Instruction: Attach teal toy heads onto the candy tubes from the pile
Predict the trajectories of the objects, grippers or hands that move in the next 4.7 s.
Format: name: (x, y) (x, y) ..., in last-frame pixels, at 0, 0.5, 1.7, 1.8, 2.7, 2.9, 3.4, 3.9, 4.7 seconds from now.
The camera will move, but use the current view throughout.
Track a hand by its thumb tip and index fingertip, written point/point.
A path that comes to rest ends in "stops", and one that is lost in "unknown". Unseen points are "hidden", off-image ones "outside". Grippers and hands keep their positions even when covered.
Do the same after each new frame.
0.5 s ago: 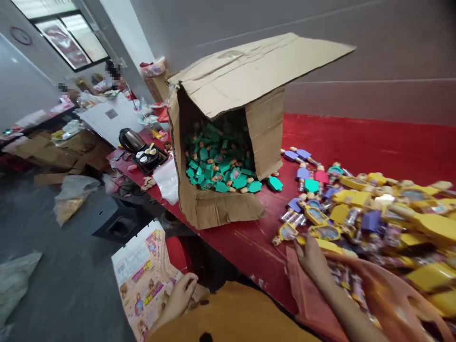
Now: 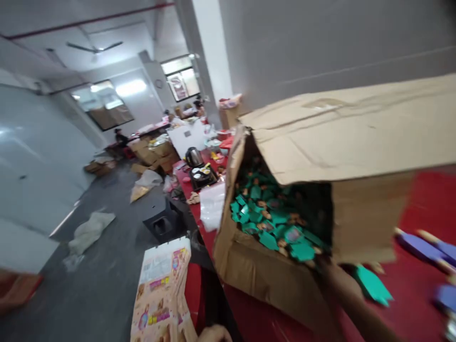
teal toy head: (302, 250) (257, 323) outside outside outside outside (410, 300) stops
teal toy head: hidden hidden hidden hidden hidden hidden (275, 249) (243, 313) outside
candy tube with yellow cap: hidden outside outside outside outside outside outside (380, 310) (380, 310)
left hand: outside (235, 306)/(246, 337) outside outside (265, 254)/(272, 243) (278, 242)/(278, 234) (283, 266)/(281, 251) (226, 338)/(244, 323) outside
right hand: (316, 266)/(310, 260) outside/(224, 333) outside outside outside outside outside outside outside

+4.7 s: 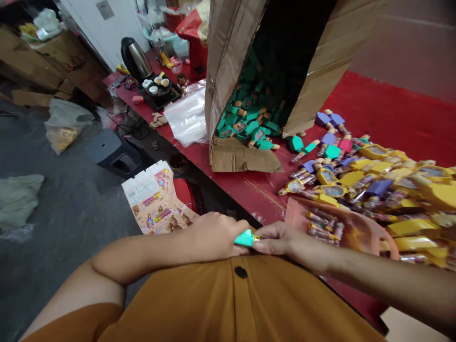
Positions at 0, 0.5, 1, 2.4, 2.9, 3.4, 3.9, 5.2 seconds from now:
teal toy head: (244, 238) (291, 173) (331, 150) stops
teal toy head: hidden hidden hidden (247, 208) (362, 147) stops
teal toy head: hidden hidden hidden hidden hidden (235, 127) (255, 191) (226, 246)
candy tube with yellow cap: (261, 239) (313, 182) (344, 154) hidden hidden hidden hidden hidden
candy tube with yellow cap: hidden hidden (319, 216) (277, 211) (357, 150) (357, 150) hidden hidden
candy tube with yellow cap: hidden hidden hidden hidden hidden hidden (279, 193) (245, 244)
left hand: (249, 251)/(239, 236) (261, 166)/(260, 150) unknown
right hand: (252, 246)/(254, 257) (303, 175)/(302, 184) (334, 206)/(330, 205) (274, 209)/(277, 213) unknown

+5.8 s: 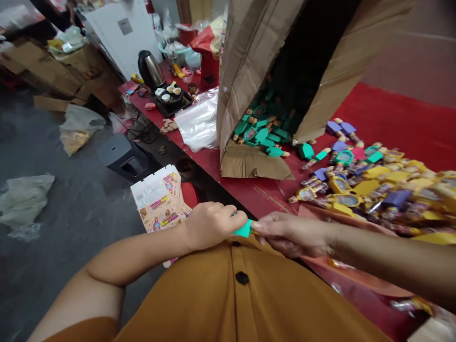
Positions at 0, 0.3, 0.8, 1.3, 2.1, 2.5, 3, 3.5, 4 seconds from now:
teal toy head: (243, 228) (252, 220) (342, 171) (347, 174) stops
teal toy head: (275, 152) (275, 152) (275, 152) (281, 149) (225, 214) (237, 233) (243, 242) (269, 223) (298, 180)
candy tube with yellow cap: (257, 228) (267, 221) (343, 185) (341, 185) (341, 185) (341, 185) (341, 185) (341, 185) hidden
candy tube with yellow cap: hidden hidden hidden (354, 228) (292, 205) (259, 235) (261, 242) (293, 225) (330, 190)
left hand: (248, 233)/(234, 220) (258, 213)/(252, 207) (274, 156)/(279, 146) (289, 153)/(287, 146) (242, 217)/(236, 217) (247, 249)/(234, 234) (247, 253)/(237, 235) (272, 227)/(262, 213) (281, 180)/(286, 163)
right hand: (248, 223)/(263, 241) (271, 211)/(278, 226) (354, 170)/(338, 177) (345, 232)/(337, 226) (286, 209)/(278, 200) (258, 237)/(258, 234) (254, 242)/(262, 255) (292, 217)/(289, 237) (326, 182)/(318, 196)

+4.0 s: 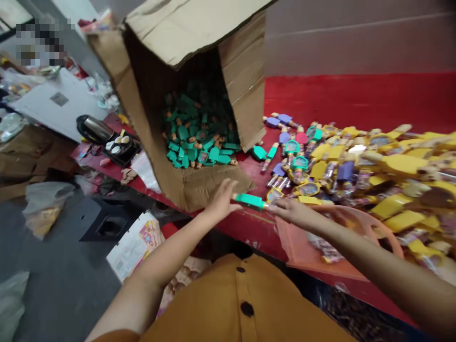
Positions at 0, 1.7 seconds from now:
left hand: (236, 206)/(234, 187) (124, 333)/(136, 274)
right hand: (264, 204)/(270, 213) (160, 247)/(163, 239)

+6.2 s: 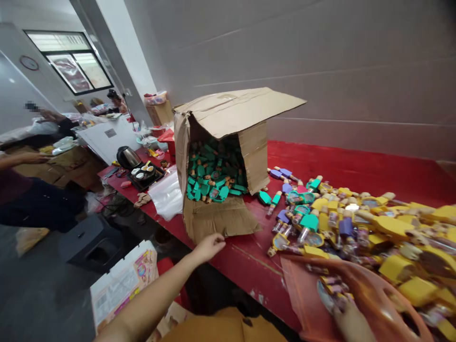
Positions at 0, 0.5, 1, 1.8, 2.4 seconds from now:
teal toy head: hidden hidden (236, 213) outside outside

